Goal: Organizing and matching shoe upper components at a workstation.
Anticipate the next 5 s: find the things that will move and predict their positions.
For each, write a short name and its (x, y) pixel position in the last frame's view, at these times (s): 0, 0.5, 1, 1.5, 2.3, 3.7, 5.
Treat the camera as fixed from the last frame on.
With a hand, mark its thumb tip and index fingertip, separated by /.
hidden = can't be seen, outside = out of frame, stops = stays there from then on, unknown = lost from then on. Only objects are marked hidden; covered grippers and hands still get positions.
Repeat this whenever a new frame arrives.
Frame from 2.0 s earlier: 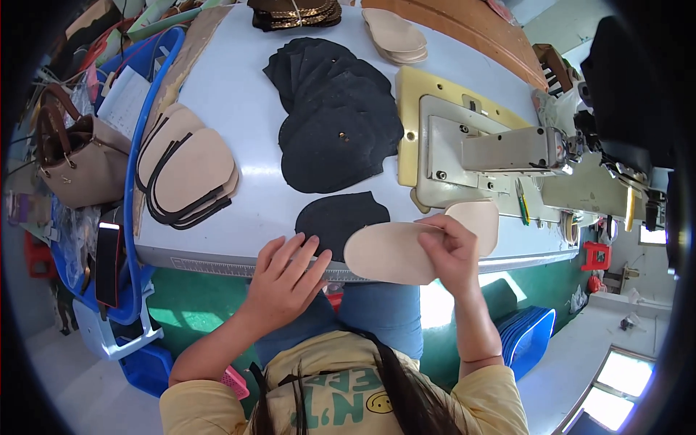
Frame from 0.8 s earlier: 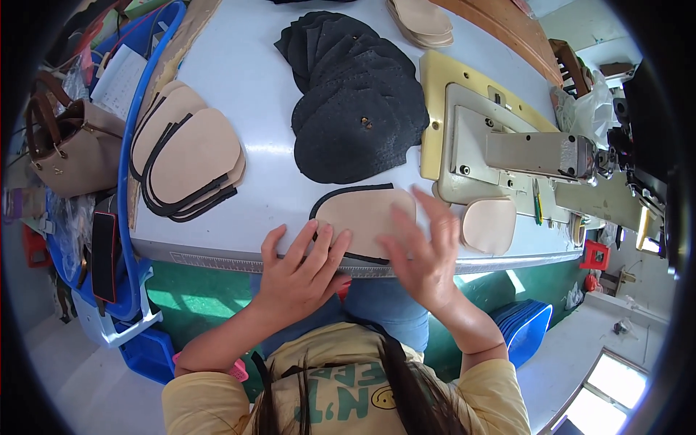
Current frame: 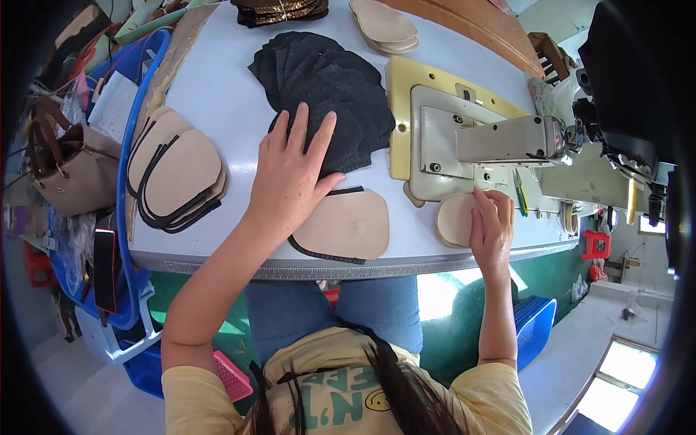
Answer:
beige oval lining piece: (459, 220) (459, 220) (463, 216) (460, 288) (342, 230) (342, 226) hidden
beige oval lining piece: hidden hidden hidden (459, 219) (459, 219) (459, 219) (372, 237)
black leather upper piece: (324, 136) (342, 222) (342, 224) (336, 225) (336, 225) (336, 225) hidden
black leather upper piece: hidden (329, 143) (329, 143) (329, 143) (329, 143) (335, 130) (309, 221)
left hand: (336, 175)/(332, 119) (337, 257)/(360, 226) (348, 273)/(366, 230) (319, 272)/(315, 248) (307, 270)/(307, 254) (337, 167)/(348, 116) (319, 277)/(320, 256)
right hand: (479, 210)/(478, 191) (477, 207)/(476, 188) (475, 211)/(483, 215) (479, 286)/(478, 284) (375, 217)/(372, 199) (481, 208)/(479, 194) (409, 225)/(407, 209)

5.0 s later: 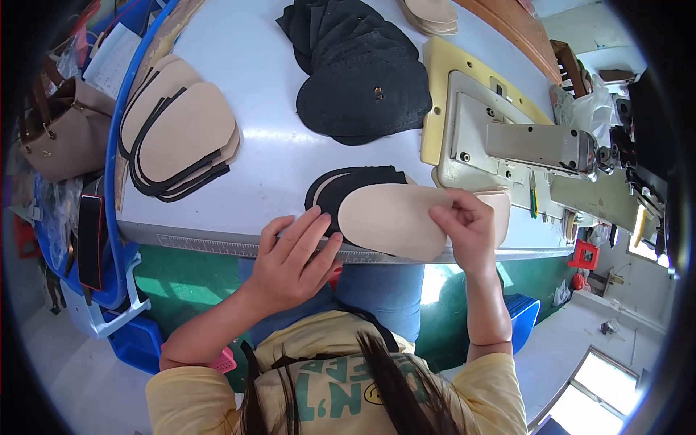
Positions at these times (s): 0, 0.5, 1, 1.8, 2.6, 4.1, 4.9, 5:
beige oval lining piece: (395, 221) (375, 213) (380, 209) (380, 209) (380, 209) hidden hidden hidden
beige oval lining piece: (498, 215) (498, 215) (498, 215) (498, 215) (498, 215) (387, 216) (370, 206) (371, 207)
black leather upper piece: (359, 100) (359, 100) (359, 100) (377, 102) (377, 207) (327, 196) stops
left hand: (330, 258)/(336, 236) (331, 258)/(337, 238) (339, 238)/(344, 209) (332, 124)/(405, 89) (363, 262)/(398, 201) (338, 255)/(341, 236) (334, 254)/(336, 233) (337, 255)/(339, 228)
right hand: (431, 212)/(430, 195) (409, 206)/(409, 194) (413, 268)/(417, 244) (489, 215)/(495, 192) (492, 208)/(497, 188) (410, 194)/(409, 179) (393, 252)/(391, 234) (416, 262)/(415, 246)

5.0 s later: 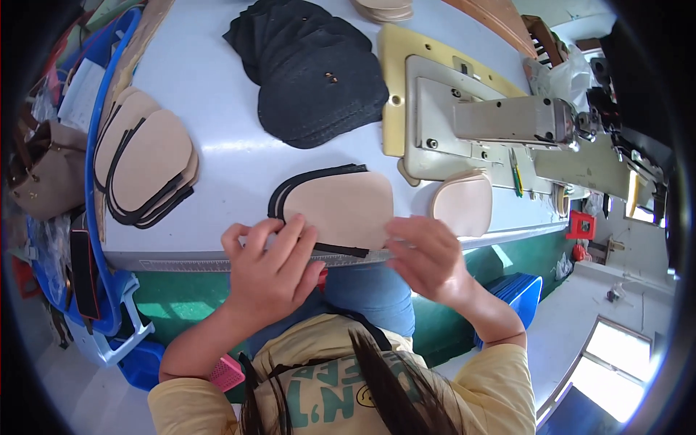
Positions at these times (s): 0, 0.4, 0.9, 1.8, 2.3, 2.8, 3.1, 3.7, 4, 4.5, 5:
beige oval lining piece: (463, 204) (463, 204) (466, 205) (346, 215) (340, 213) (342, 215) (342, 215) (342, 215) hidden hidden hidden
beige oval lining piece: hidden hidden hidden (464, 207) (464, 207) (464, 207) (464, 207) (473, 219) (468, 295) (359, 216) (352, 215)
black leather upper piece: (316, 94) (321, 89) (352, 196) (285, 205) (285, 205) (285, 205) (285, 205) (285, 205) hidden hidden hidden
black leather upper piece: hidden hidden (326, 99) (326, 99) (326, 99) (326, 99) (333, 93) (331, 96) (339, 212) (297, 198) (297, 198)
left hand: (310, 262)/(308, 235) (327, 119)/(328, 65) (330, 221)/(371, 182) (315, 273)/(309, 244) (318, 275)/(313, 240) (346, 149)/(345, 93) (338, 130)/(347, 69) (302, 115)/(339, 80) (341, 265)/(376, 226) (321, 269)/(313, 238) (319, 267)/(312, 240)
right hand: (396, 259)/(390, 244) (472, 200)/(475, 180) (473, 196)/(487, 188) (384, 195)/(380, 181) (384, 205)/(388, 182) (477, 191)/(475, 170) (476, 193)/(475, 179) (461, 238)/(469, 236) (474, 263)/(470, 259) (404, 204)/(401, 186) (398, 204)/(395, 188)

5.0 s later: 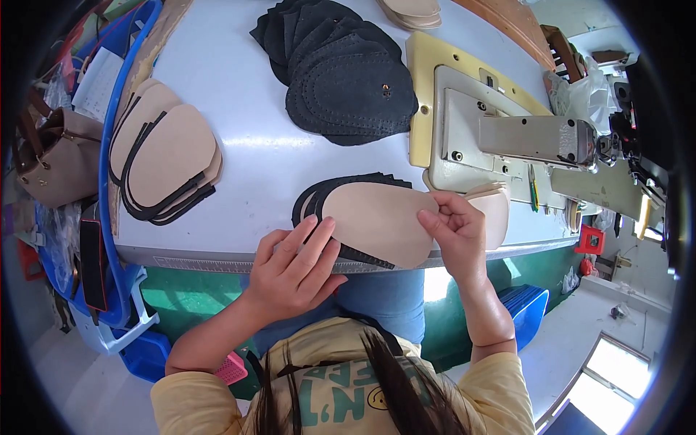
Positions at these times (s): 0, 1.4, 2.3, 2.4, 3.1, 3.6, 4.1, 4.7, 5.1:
beige oval lining piece: (378, 223) (350, 179) (154, 124) stops
beige oval lining piece: (493, 217) (493, 217) (493, 217) (493, 217) (487, 224) (481, 273) (495, 288) (484, 266) (372, 229)
black leather upper piece: (320, 199) (331, 223) hidden hidden hidden hidden hidden hidden hidden
black leather upper piece: (357, 95) (357, 95) (352, 98) (347, 123) (348, 140) (359, 229) (307, 217) stops
pile of black leather pieces: (337, 65) (337, 65) (335, 67) (337, 84) (336, 101) stops
left hand: (338, 272)/(333, 244) (273, 196)/(318, 151) (368, 85)/(344, 28) (362, 114)/(353, 51) (348, 168)/(357, 113) (352, 263)/(380, 229) (441, 281)/(465, 242) (406, 281)/(416, 244) (333, 282)/(324, 253)
right hand: (419, 212)/(417, 196) (511, 234)/(512, 232) (492, 208)/(492, 189) (495, 207)/(495, 190) (493, 211)/(501, 211) (488, 291)/(486, 290) (512, 274)/(505, 266) (509, 250)/(509, 241) (410, 224)/(408, 209)

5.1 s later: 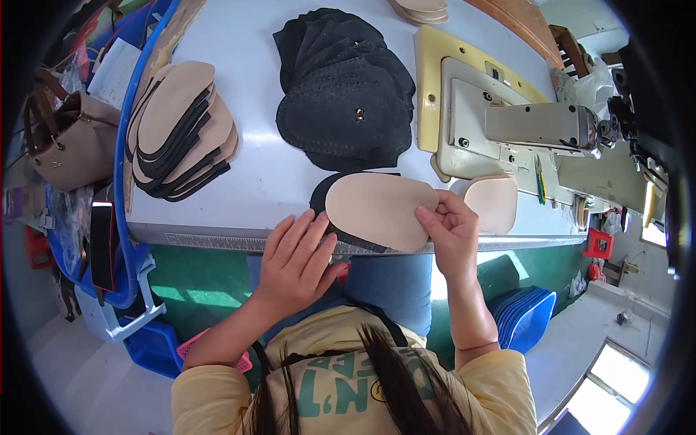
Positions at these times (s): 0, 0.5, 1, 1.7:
beige oval lining piece: (381, 211) (371, 216) (366, 205) (366, 211)
left hand: (341, 265)/(334, 235) (341, 263)/(330, 239) (333, 250)/(337, 221) (331, 156)/(340, 83)
right hand: (418, 209)/(416, 195) (410, 216)/(408, 202) (362, 262)/(362, 222) (496, 194)/(498, 177)

